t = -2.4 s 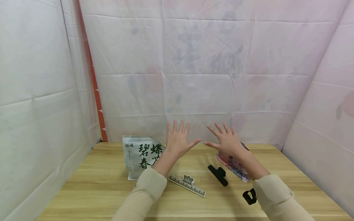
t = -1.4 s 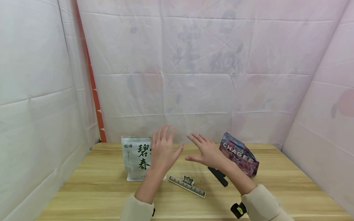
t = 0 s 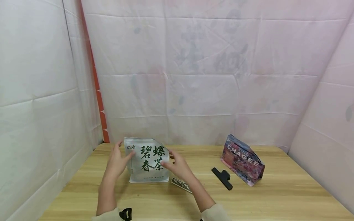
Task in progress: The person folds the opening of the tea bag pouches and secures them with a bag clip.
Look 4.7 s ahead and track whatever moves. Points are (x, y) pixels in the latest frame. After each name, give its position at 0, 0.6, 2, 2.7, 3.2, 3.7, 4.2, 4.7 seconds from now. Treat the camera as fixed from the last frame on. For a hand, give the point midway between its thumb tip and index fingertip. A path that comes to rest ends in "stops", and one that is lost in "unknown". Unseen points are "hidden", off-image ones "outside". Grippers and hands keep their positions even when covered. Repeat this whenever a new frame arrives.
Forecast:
white tea pouch with green characters: (148, 160) (148, 161) (148, 162) (148, 165) (153, 165) (160, 163) stops
left hand: (131, 147) (137, 154) (139, 157) (141, 161) (146, 157) (152, 155) stops
right hand: (168, 158) (167, 162) (168, 164) (169, 168) (174, 166) (181, 164) stops

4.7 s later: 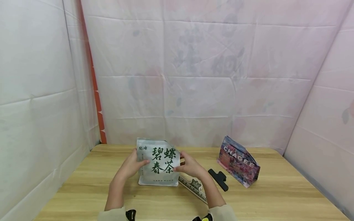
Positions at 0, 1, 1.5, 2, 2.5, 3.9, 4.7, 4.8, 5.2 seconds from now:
left hand: (150, 155) (151, 142) (159, 144) (169, 146) (173, 144) (171, 146) stops
right hand: (178, 164) (179, 155) (178, 154) (177, 152) (178, 151) (178, 153) (177, 156) stops

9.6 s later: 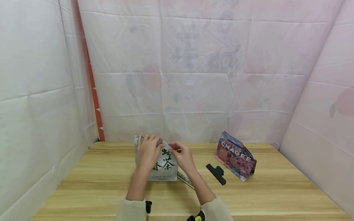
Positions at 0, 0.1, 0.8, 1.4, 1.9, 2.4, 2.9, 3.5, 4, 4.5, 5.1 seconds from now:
piano-key patterned bag clip: (186, 180) (186, 180) (186, 180) (186, 180) (186, 180) (186, 180) (186, 180) (189, 183) (189, 178) (189, 164) (186, 151)
right hand: (173, 149) (173, 149) (174, 151) (176, 153) (180, 153) (182, 150) (193, 169) (198, 180) (199, 175) (202, 161) (201, 148)

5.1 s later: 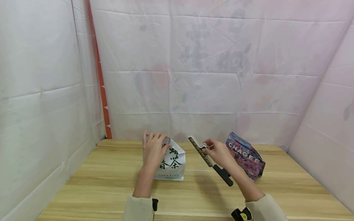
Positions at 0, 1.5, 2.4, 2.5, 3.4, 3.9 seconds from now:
piano-key patterned bag clip: (201, 150) (183, 136) (176, 139) (176, 139) (171, 142) (170, 139)
right hand: (209, 148) (195, 134) (186, 137) (185, 137) (178, 139) (181, 143)

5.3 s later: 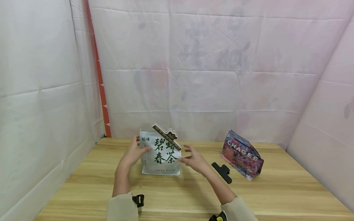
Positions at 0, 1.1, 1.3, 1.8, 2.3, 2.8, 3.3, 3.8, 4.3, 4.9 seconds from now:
colorful CHAGEE tea pouch: (242, 155) (242, 155) (243, 155) (247, 161) (252, 162) (255, 166) (249, 166) (240, 165) (233, 164) (229, 162)
black bag clip: (222, 173) (222, 173) (222, 173) (222, 173) (222, 173) (222, 173) (224, 177) (216, 176) (211, 176) (208, 175)
left hand: (150, 142) (229, 160) (231, 161) (234, 158) (241, 160) (247, 166) (239, 160) (231, 158) (224, 156) (220, 155)
right hand: (187, 153) (264, 158) (263, 161) (268, 165) unknown

